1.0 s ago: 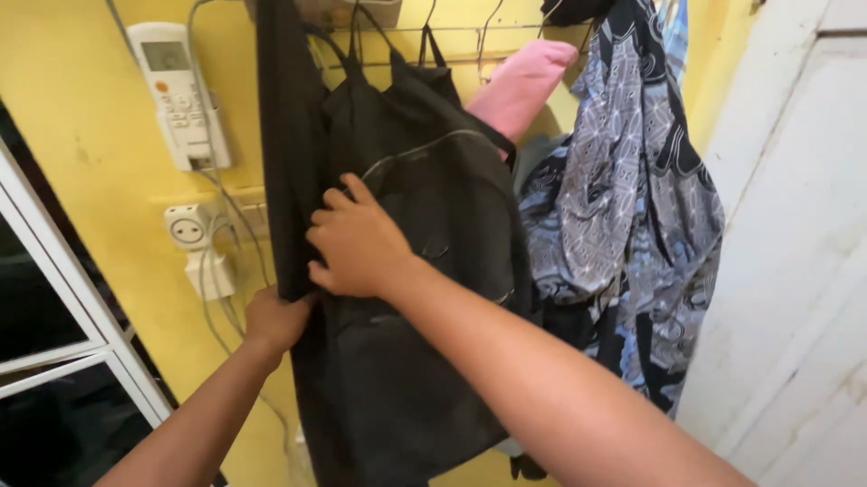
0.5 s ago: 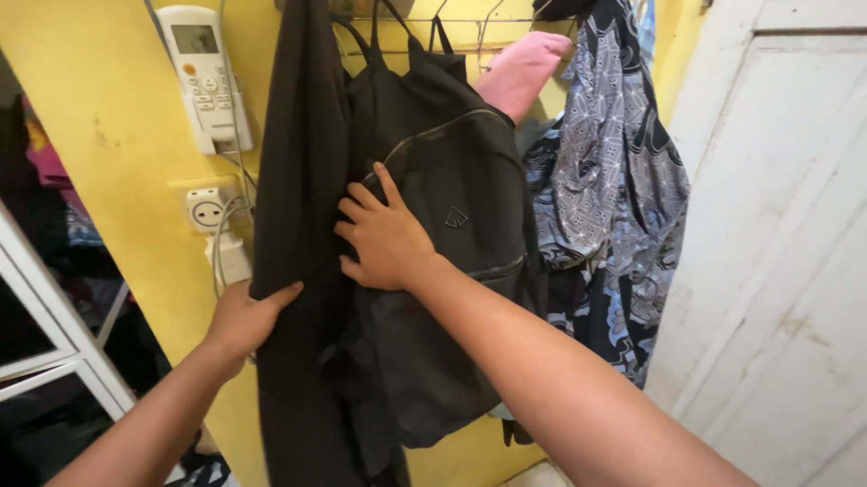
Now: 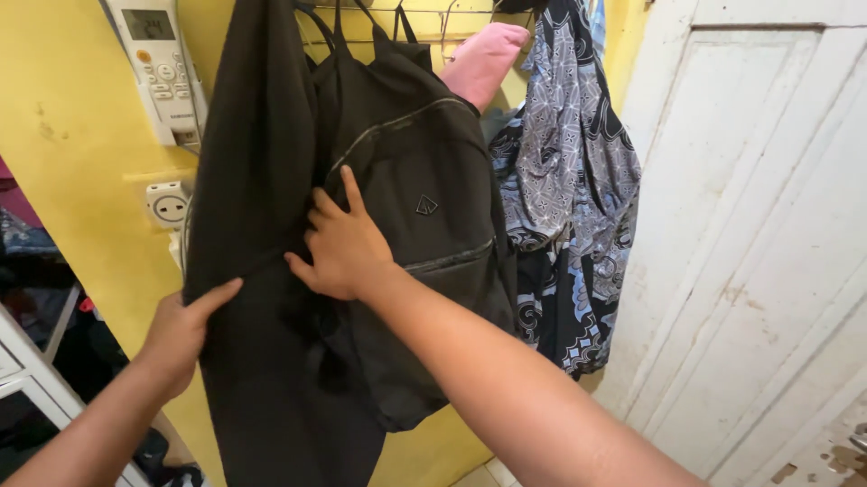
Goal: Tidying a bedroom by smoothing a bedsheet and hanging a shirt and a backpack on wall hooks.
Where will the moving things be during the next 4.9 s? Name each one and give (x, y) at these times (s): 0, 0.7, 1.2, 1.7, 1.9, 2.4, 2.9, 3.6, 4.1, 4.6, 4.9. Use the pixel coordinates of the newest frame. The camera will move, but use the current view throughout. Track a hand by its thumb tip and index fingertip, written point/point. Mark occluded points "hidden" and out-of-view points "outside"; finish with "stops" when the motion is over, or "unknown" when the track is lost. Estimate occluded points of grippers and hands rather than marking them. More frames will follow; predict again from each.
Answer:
black garment: (264, 257) (309, 265) (339, 271) (356, 274) (369, 279) (350, 282) (360, 273) (246, 177) stops
left hand: (231, 284)/(242, 287) (282, 284)/(302, 289) (266, 268)/(304, 279) (311, 300)/(309, 290) (327, 306)/(318, 296) (329, 332)/(322, 338) (348, 377)/(336, 380) (498, 275)/(474, 249) (549, 162)/(520, 153) (562, 138)/(534, 131) (617, 105)/(590, 105)
right hand: (290, 266)/(318, 236) (335, 293)/(322, 311) (349, 333)/(343, 308) (378, 335)/(383, 308) (393, 315)/(400, 294) (388, 298)/(397, 285) (406, 353)/(415, 342) (522, 286)/(530, 290) (602, 158)/(596, 155) (594, 173)/(602, 153) (623, 147)/(638, 120)

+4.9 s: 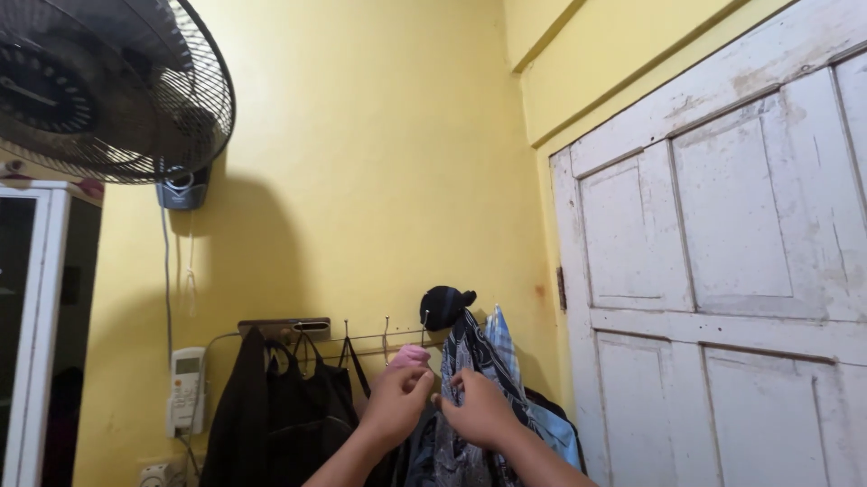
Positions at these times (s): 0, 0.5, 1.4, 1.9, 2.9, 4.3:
grey and black patterned batik shirt: (485, 372) (462, 406) (481, 389) (475, 383) (501, 366) (534, 394)
left hand: (429, 376)/(427, 375) (446, 350)/(442, 348) (457, 342)/(450, 344) (447, 321)/(442, 322) (470, 313)/(460, 311) (510, 402)/(494, 393)
right hand: (436, 400)/(456, 384) (459, 369)/(476, 353) (469, 334)/(477, 332) (468, 320)/(474, 322) (487, 307)/(487, 303) (487, 343)/(508, 320)

